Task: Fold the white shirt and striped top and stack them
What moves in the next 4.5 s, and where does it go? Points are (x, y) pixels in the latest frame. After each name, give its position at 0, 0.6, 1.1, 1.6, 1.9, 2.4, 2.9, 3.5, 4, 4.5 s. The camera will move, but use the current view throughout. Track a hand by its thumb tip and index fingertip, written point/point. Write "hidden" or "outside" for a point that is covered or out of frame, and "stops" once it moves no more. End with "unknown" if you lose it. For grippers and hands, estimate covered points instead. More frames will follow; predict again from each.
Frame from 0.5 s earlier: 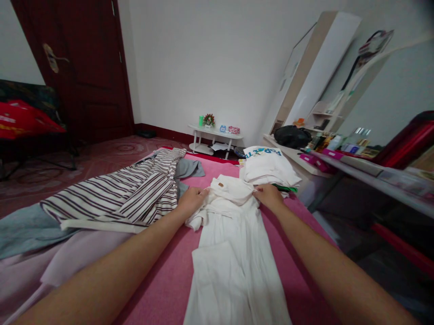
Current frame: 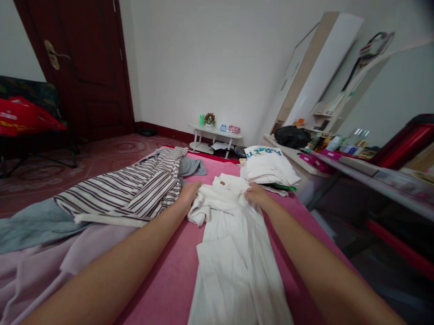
white long-sleeved shirt: (233, 239) (229, 244) (230, 245) (228, 242) (229, 245) (229, 247) (235, 233) (237, 257) (236, 273) (236, 287)
right hand: (243, 195)/(246, 185) (228, 202)/(233, 194) unknown

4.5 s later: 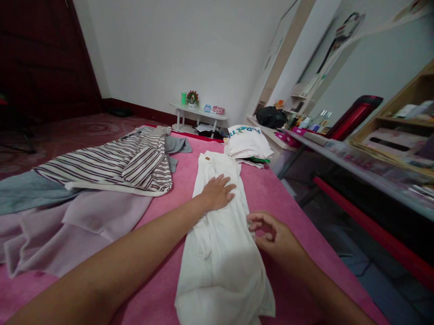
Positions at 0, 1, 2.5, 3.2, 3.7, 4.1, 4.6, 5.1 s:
white long-sleeved shirt: (220, 230) (217, 225) (219, 221) (222, 219) (220, 220) (220, 198) stops
left hand: (235, 194)/(235, 186) (228, 176)/(230, 182) (230, 189)/(233, 187) (183, 246)/(209, 234) (200, 303)/outside (204, 171)/(199, 170) (209, 176)/(211, 163) (228, 200)/(228, 186)
right hand: (253, 236)/(248, 222) (235, 209)/(232, 216) (246, 240)/(226, 233) (247, 249)/(235, 226) unknown

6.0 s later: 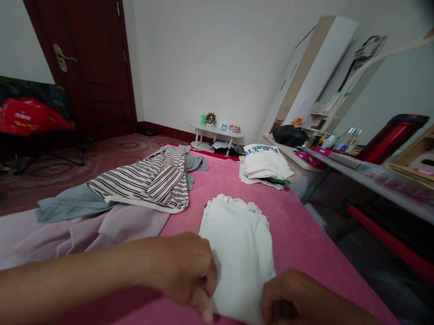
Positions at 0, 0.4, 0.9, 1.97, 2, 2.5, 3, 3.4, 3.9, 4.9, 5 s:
white long-sleeved shirt: (237, 253) (230, 253) (230, 250) (230, 251) (229, 251) (231, 250) (231, 250) (230, 250) (231, 246) (231, 254) (231, 256)
left hand: (210, 309)/(211, 303) (237, 216)/(234, 207) (233, 213)/(229, 207) (240, 212)/(242, 194) (240, 208)/(242, 192) (228, 203)/(230, 198) (227, 201)/(229, 197) (229, 198)/(234, 195) (224, 194)/(219, 193) (238, 208)/(235, 210) (236, 209)/(232, 211)

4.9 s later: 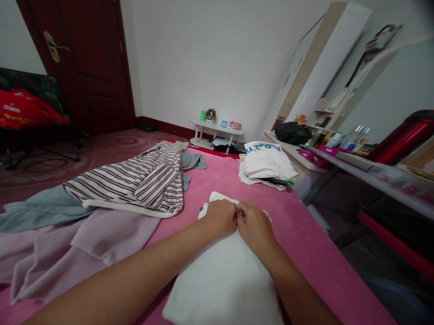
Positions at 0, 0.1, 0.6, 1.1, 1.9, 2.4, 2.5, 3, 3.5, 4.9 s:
white long-sleeved shirt: (227, 266) (227, 267) (229, 262) (228, 260) (227, 262) (243, 187) (235, 203) (233, 201) (242, 201) (271, 151)
left hand: (236, 213)/(233, 214) (234, 214)/(230, 215) (209, 190)/(204, 193) (217, 195)/(209, 199) (220, 215)/(213, 209) (220, 190)/(228, 191) (210, 203)/(219, 208) (217, 196)/(208, 185) (240, 192)/(240, 183) (228, 198)/(233, 198)
right hand: (243, 212)/(238, 215) (240, 215)/(236, 218) (259, 209)/(258, 210) (254, 208)/(255, 212) (244, 219)/(245, 214) (268, 205)/(264, 202) (263, 223)/(254, 222) (255, 204)/(262, 196) (249, 198)/(252, 190) (274, 151)/(279, 149)

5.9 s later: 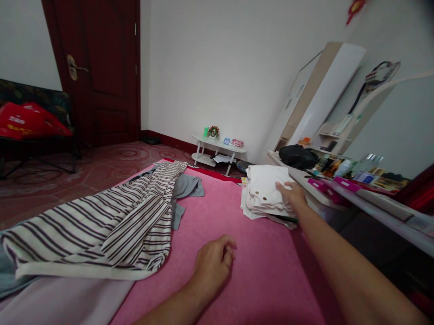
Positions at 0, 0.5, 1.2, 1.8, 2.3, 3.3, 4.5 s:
white long-sleeved shirt: (269, 186) (271, 187) (275, 188) (277, 192) stops
black and white striped top: (115, 227) (115, 227) (115, 227) (115, 227) (115, 227) (163, 301) (177, 311)
left hand: (229, 252)/(236, 249) (230, 254)/(237, 254) (230, 257)/(238, 258) (227, 257)/(234, 258) (207, 308)/(218, 290) outside outside

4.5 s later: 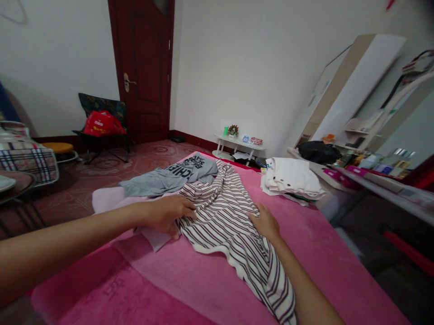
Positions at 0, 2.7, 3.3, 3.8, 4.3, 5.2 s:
black and white striped top: (227, 221) (258, 208) (255, 228) (262, 231) (257, 245) (238, 221)
left hand: (178, 239)/(199, 220) (215, 133)/(214, 126) (213, 230)/(231, 237) (221, 225)/(226, 230) (213, 270)/(217, 274) (239, 186)/(240, 184)
right hand: (250, 212)/(253, 204) (313, 187)/(326, 177) (280, 224)/(281, 214) (311, 266)/(299, 244) unknown

